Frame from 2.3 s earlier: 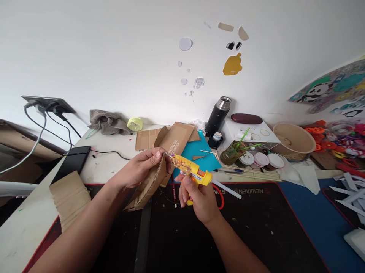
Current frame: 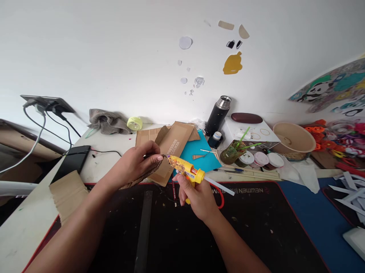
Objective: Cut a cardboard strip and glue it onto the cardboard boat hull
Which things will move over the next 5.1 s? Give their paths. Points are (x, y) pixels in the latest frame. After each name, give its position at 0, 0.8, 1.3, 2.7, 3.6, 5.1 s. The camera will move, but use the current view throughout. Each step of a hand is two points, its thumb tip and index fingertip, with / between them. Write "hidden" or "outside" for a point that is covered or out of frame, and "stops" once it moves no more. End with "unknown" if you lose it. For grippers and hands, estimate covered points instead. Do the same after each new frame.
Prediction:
yellow hot glue gun: (187, 168) (186, 168) (185, 169) (186, 169) (199, 162) (201, 162)
cardboard boat hull: (143, 174) (144, 166) (145, 166) hidden (162, 210) (168, 205)
left hand: (163, 155)/(157, 157) (161, 155)/(154, 155) (163, 157)/(155, 156) (160, 155)/(155, 157) (181, 172)/(179, 167) (182, 173)/(183, 170)
right hand: (178, 172)/(175, 187) (177, 172)/(176, 186) (175, 173)/(177, 190) (174, 174)/(176, 186) (183, 165)/(185, 168) (185, 166)/(186, 170)

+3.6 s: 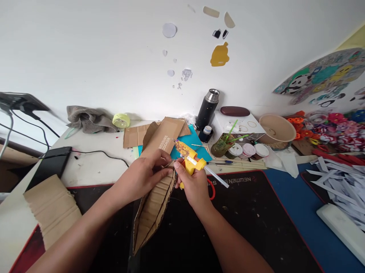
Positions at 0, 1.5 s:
cardboard boat hull: (153, 208) (159, 202)

